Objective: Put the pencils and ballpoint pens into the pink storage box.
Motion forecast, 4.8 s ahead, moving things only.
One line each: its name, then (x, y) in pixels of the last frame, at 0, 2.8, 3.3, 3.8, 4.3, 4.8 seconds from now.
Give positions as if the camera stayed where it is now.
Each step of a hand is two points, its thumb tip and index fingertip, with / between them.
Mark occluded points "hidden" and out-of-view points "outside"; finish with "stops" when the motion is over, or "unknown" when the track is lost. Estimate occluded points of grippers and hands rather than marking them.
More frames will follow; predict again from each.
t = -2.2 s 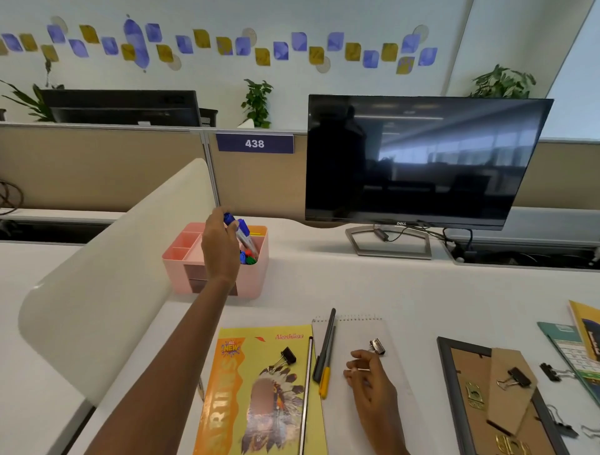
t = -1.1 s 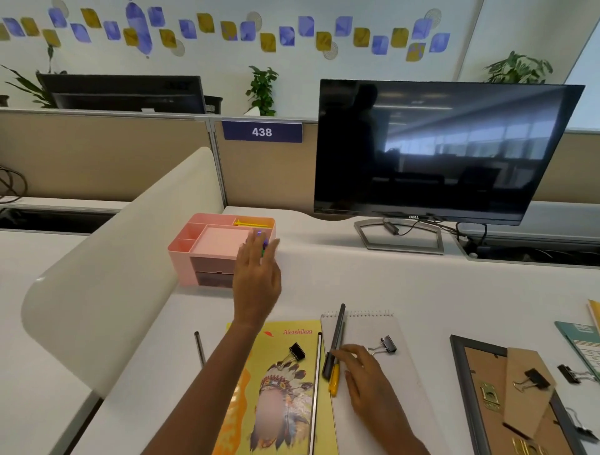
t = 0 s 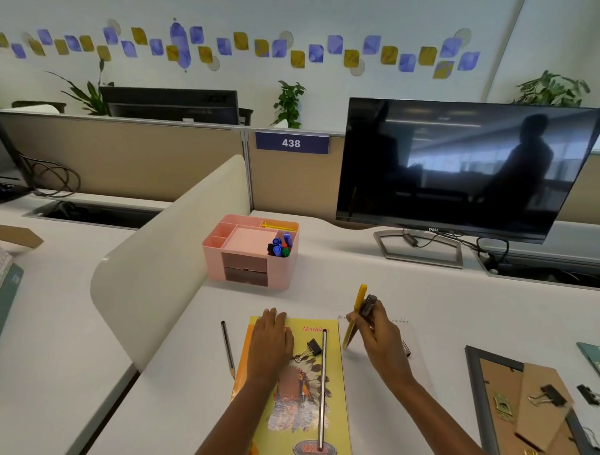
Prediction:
yellow and gray pens: (359, 314) (215, 240) stops
striped pencil: (229, 350) (205, 288) (217, 218) hidden hidden hidden
right hand: (353, 313)/(354, 310) (217, 300)/(221, 292) (243, 214)/(238, 214) (242, 231)/(235, 228) (323, 336)/(319, 336) (313, 382)/(308, 374)

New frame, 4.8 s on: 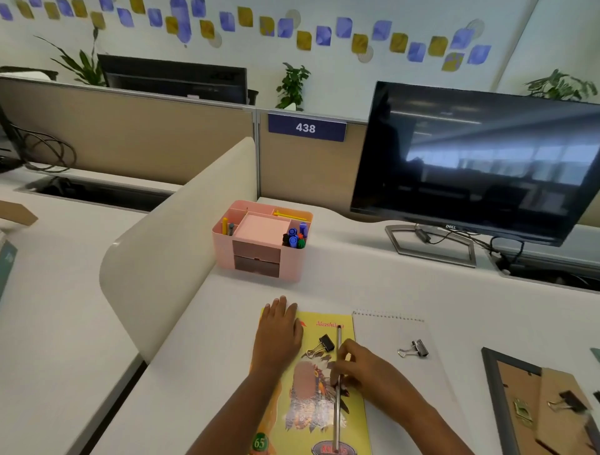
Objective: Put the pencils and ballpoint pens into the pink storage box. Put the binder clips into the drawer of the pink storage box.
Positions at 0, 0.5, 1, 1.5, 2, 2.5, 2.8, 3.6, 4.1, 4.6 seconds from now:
striped pencil: (337, 387) (323, 231) (252, 191) (241, 217) stops
left hand: (295, 323)/(291, 320) (296, 323)/(294, 321) (299, 326)/(299, 323) (297, 324)/(298, 322) (296, 325)/(291, 323) (296, 327)/(295, 323) (315, 360)/(312, 335) (284, 323)/(286, 316) (265, 295)/(270, 288) (245, 257)/(254, 257)
right hand: (331, 380)/(325, 372) (315, 238)/(319, 229) (251, 187)/(249, 187) (273, 218)/(272, 209) (352, 348)/(339, 340) (432, 392)/(415, 380) (442, 410)/(423, 393) (362, 400)/(352, 384) (326, 366)/(319, 337) (331, 356)/(318, 349)

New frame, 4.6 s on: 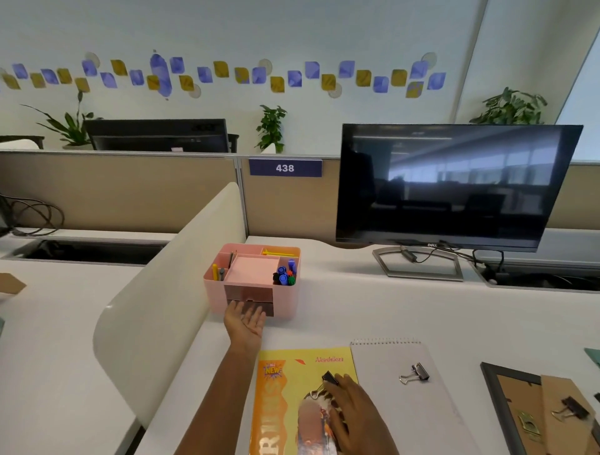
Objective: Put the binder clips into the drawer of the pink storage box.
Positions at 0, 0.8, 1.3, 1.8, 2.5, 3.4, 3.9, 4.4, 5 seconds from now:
translucent storage box drawer: (248, 295) (246, 307) stops
black binder clip: (328, 380) (318, 381) (258, 290) (257, 302) (257, 302) hidden hidden hidden hidden
black binder clip: (419, 373) (419, 373) (419, 373) (419, 373) (390, 363) (254, 301) (253, 301) hidden hidden
black binder clip: (573, 408) (573, 408) (573, 408) (573, 408) (573, 408) (573, 408) (573, 408) (554, 393) (576, 399)
left hand: (238, 301)/(246, 299) (227, 320)/(240, 309) (238, 329)/(247, 317) (251, 333)/(256, 324) (281, 348)/(274, 331) (282, 360)/(279, 362) (293, 353)/(289, 358) (407, 396)/(393, 394) (409, 386)/(392, 371)
right hand: (332, 394)/(319, 387) (315, 403)/(309, 391) (262, 281)/(259, 278) (351, 330)/(340, 323) (388, 364)/(383, 355) (272, 307)/(262, 293) (389, 369)/(372, 363) (540, 407)/(531, 391) (582, 402)/(570, 390)

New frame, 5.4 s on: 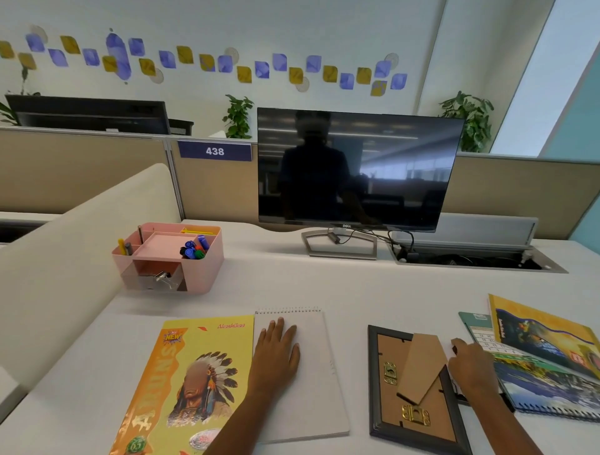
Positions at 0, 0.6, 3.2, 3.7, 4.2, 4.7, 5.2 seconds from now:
black binder clip: (455, 349) (433, 320) hidden hidden hidden hidden hidden
right hand: (463, 361)/(459, 349) (430, 316)/(425, 311) (116, 344)/(116, 345) (140, 264)/(142, 257) (201, 291)/(193, 285) (292, 329)/(280, 325) (399, 355)/(393, 349)

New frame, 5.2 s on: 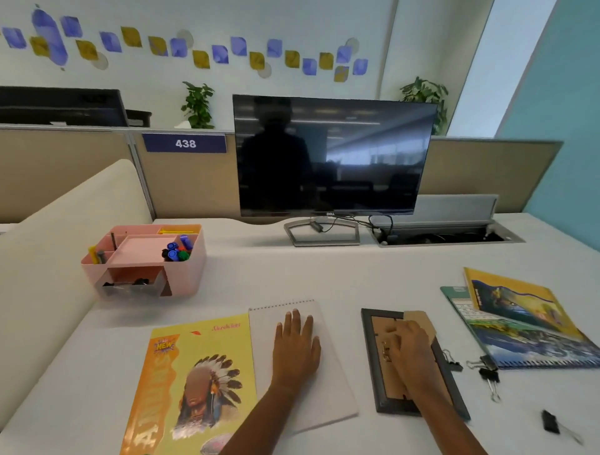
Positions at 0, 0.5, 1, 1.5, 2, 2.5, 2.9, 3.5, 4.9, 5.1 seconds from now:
bunch of black binder clips: (479, 369) (491, 374) (444, 346) (447, 344) (446, 347) (447, 347) (452, 346) (383, 311) (128, 280) (130, 278)
left hand: (312, 353)/(304, 357) (328, 337)/(316, 318) (327, 337)/(317, 315) (329, 344)/(316, 316) (329, 343)/(316, 316) (330, 339)/(316, 316) (329, 343)/(317, 315) (294, 343)/(289, 344) (133, 303)/(122, 295) (136, 302)/(126, 295)
right hand: (395, 334)/(388, 329) (450, 351)/(457, 341) (448, 349)/(440, 347) (446, 359)/(444, 329) (452, 359)/(435, 337) (447, 357)/(442, 346) (453, 354)/(455, 344) (378, 320)/(376, 308) (130, 285)/(115, 275) (132, 279)/(117, 272)

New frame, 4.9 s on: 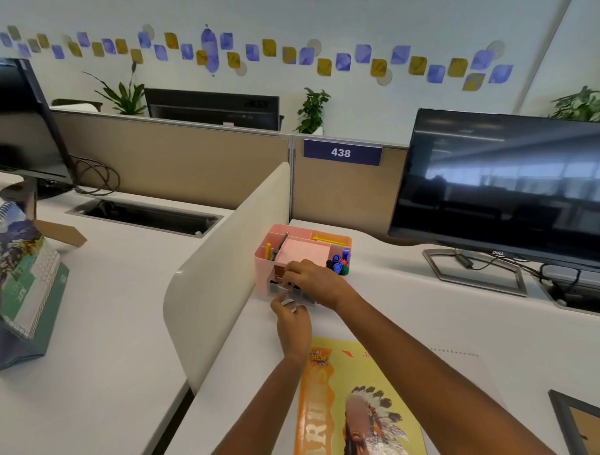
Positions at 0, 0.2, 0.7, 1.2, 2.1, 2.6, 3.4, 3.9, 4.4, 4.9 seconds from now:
black binder clip: hidden hidden hidden hidden hidden outside (399, 329) (309, 269) (306, 282) hidden
left hand: (296, 306)/(284, 295) (298, 307)/(287, 296) (338, 333)/(334, 311) (453, 382)/(446, 366) outside outside/(589, 433) (360, 350)/(351, 324) (317, 335)/(303, 307) (317, 341)/(305, 310) (323, 331)/(309, 302)
right hand: (296, 288)/(283, 275) (300, 283)/(287, 273) (362, 308)/(347, 302) (494, 378)/(472, 363) outside outside (410, 324)/(401, 311) (317, 267)/(311, 256) (362, 333)/(349, 331) (368, 362)/(353, 355)

